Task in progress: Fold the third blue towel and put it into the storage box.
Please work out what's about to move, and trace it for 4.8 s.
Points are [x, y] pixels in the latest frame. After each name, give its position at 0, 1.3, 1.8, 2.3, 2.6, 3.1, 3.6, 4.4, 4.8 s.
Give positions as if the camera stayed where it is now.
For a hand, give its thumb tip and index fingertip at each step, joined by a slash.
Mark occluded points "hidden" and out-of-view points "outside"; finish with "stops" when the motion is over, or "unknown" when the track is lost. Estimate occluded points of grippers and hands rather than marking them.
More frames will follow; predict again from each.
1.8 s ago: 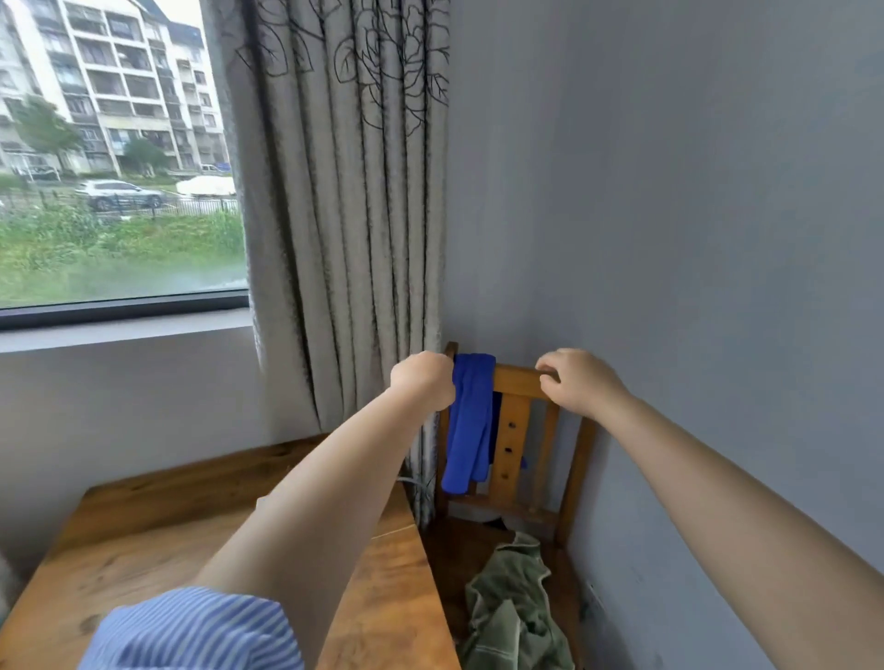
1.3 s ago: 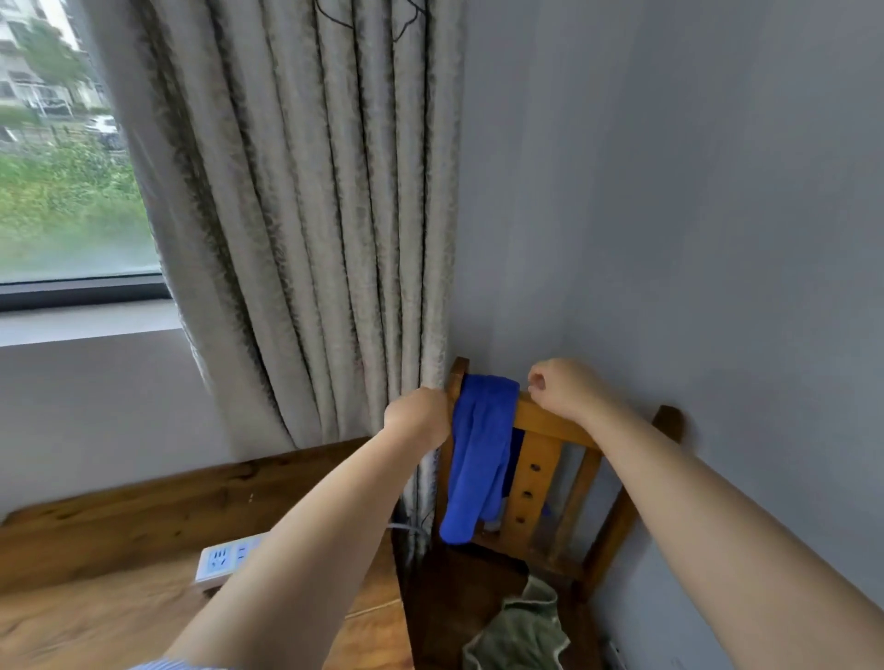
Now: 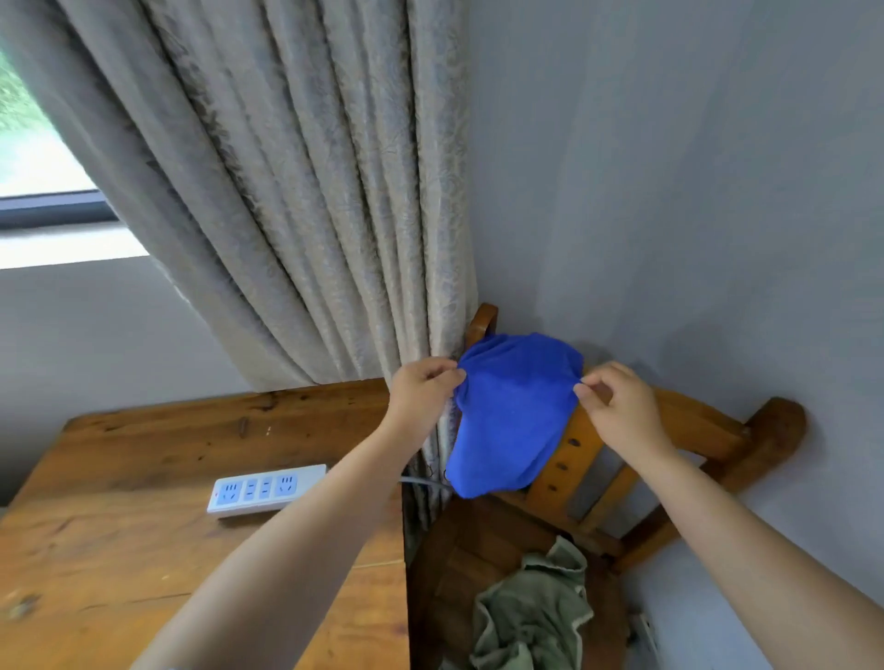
blue towel: [511, 412] outside [102, 648] [146, 637] [138, 652] [73, 655] outside [105, 669] outside
left hand: [458, 370]/[467, 379] outside outside outside outside outside outside outside outside
right hand: [575, 383]/[573, 390] outside outside [95, 613]/[133, 583] [72, 665]/[63, 657] [90, 642]/[65, 666] outside outside outside

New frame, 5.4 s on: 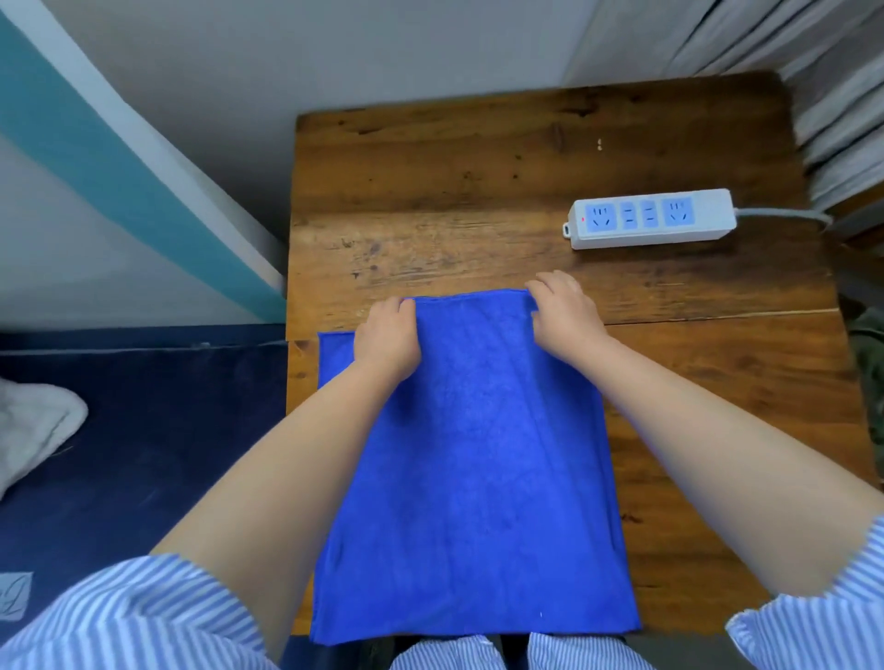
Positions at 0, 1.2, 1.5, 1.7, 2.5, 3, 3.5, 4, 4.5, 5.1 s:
blue towel: [474, 470] [464, 471] [461, 460] [463, 452] [464, 462] [464, 450] [455, 448] [427, 279] [451, 345] [440, 298]
left hand: [396, 330]/[403, 315] [334, 351]/[318, 373] [332, 331]/[326, 345] [347, 320]/[345, 328] [333, 335]/[323, 338] [331, 327]/[322, 330] [298, 290]/[311, 299] outside/[65, 40] outside outside
right hand: [541, 313]/[528, 285] [577, 316]/[581, 319] [557, 311]/[552, 310] [576, 320]/[572, 321] [579, 309]/[574, 308] [579, 313]/[570, 312] [599, 299]/[600, 304] outside/[844, 78] unknown

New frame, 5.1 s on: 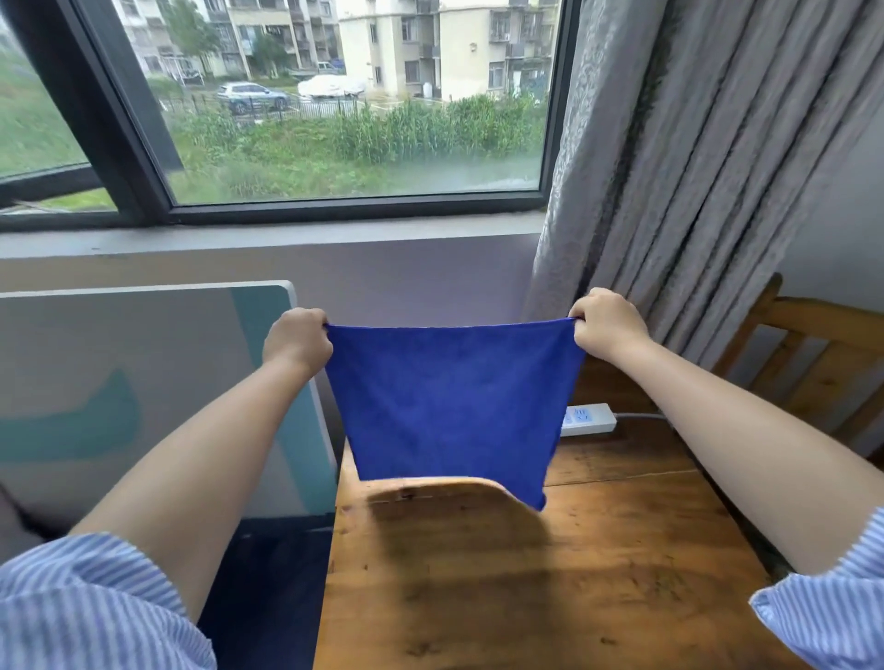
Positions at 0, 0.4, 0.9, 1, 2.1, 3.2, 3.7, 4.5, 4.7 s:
blue towel: [453, 403] [446, 334] [443, 361] [441, 399] [445, 576] [443, 533] stops
left hand: [310, 328]/[320, 328] [319, 272]/[328, 273] [327, 351]/[325, 361] [334, 405]/[328, 412] [320, 643]/[323, 641] [339, 485]/[339, 490] [344, 496]/[324, 488] [370, 539]/[355, 510] [411, 564]/[395, 531]
right hand: [584, 316]/[571, 316] [564, 270]/[553, 266] [550, 333]/[542, 334] [551, 382]/[546, 385] [566, 606]/[562, 592] [520, 470]/[511, 470] [520, 475]/[535, 456] [512, 504]/[524, 481] [454, 552]/[457, 522]

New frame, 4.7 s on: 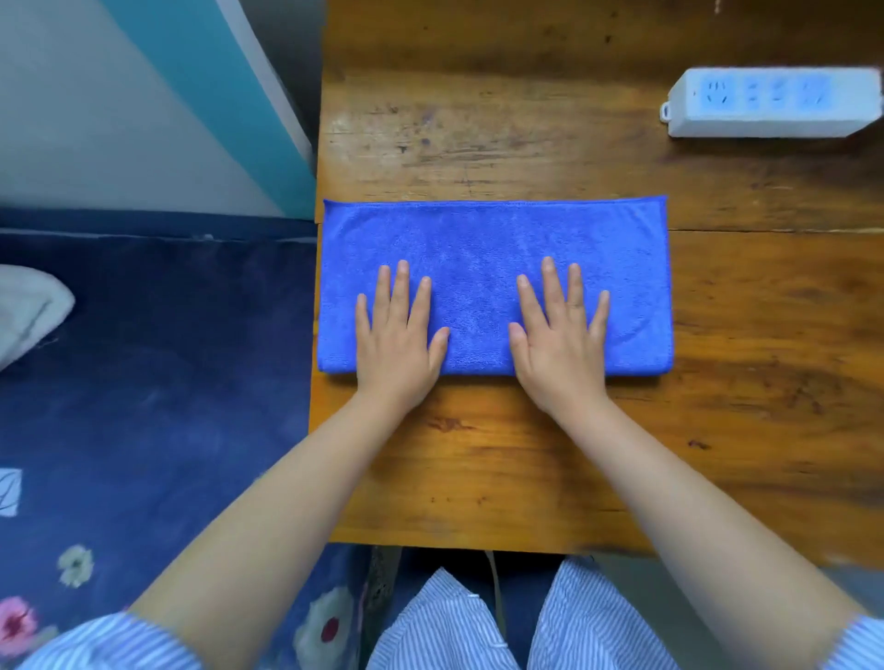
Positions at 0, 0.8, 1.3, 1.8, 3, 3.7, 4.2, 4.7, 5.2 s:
blue towel: [495, 286] [495, 286] [510, 308] [589, 295] [541, 317] [530, 326] [530, 326] [530, 326] [516, 301]
left hand: [440, 327]/[418, 275] [448, 322]/[436, 272] [594, 239]/[608, 202] [691, 177]/[723, 174] [439, 248]/[445, 247] [483, 280]/[508, 272] [546, 279]/[567, 217] [508, 294]/[533, 254] [507, 445]/[504, 410]
right hand: [511, 325]/[519, 278] [632, 362]/[678, 329] [634, 366]/[646, 355] [768, 302]/[771, 286] [522, 447]/[519, 427] [600, 376]/[602, 345] [559, 328]/[608, 287] [648, 366]/[672, 333] [634, 375]/[606, 368]

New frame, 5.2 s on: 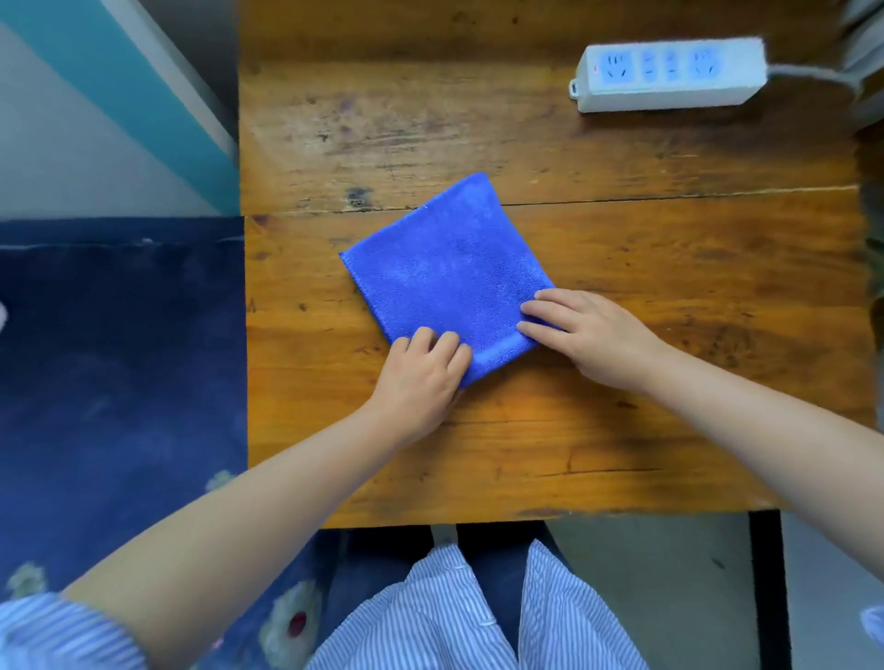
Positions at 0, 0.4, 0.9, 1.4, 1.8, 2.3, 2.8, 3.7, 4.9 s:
blue towel: [450, 276] [447, 277] [437, 310] outside outside outside hidden outside outside
left hand: [449, 416]/[441, 381] [462, 427]/[447, 382] [407, 449]/[415, 399] outside outside unknown
right hand: [560, 334]/[535, 331] [563, 322]/[540, 319] [539, 330]/[513, 318] outside outside unknown

